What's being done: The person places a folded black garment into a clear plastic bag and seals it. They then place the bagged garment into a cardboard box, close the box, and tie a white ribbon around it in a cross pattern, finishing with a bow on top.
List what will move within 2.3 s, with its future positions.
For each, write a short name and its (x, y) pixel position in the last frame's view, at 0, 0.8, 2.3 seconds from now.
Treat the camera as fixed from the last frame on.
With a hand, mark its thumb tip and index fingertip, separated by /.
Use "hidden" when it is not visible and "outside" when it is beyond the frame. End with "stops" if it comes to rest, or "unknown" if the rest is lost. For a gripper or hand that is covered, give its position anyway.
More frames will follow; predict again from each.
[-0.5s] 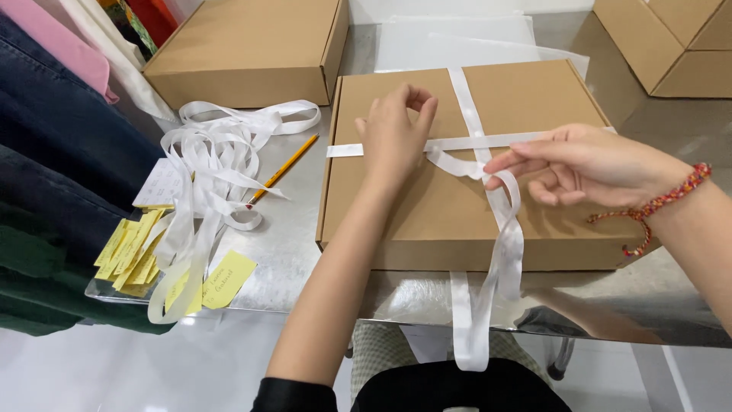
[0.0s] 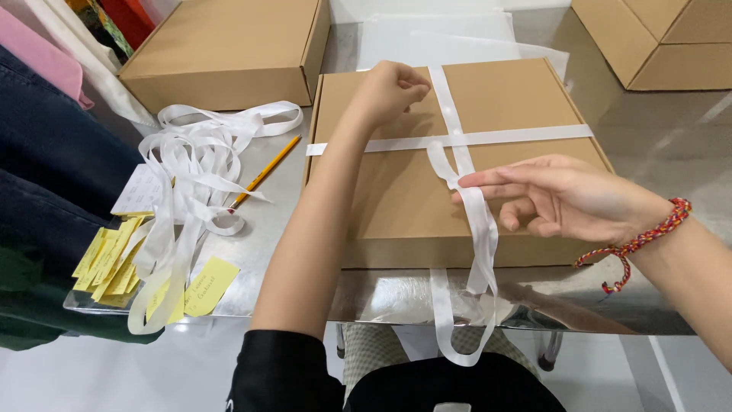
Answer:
white ribbon: (464, 189) (461, 160) (437, 119)
left hand: (422, 93)/(424, 92) (435, 115)/(419, 115) (435, 109)/(424, 116)
right hand: (508, 171)/(466, 185) (494, 145)/(460, 155) (430, 45)/(438, 64)

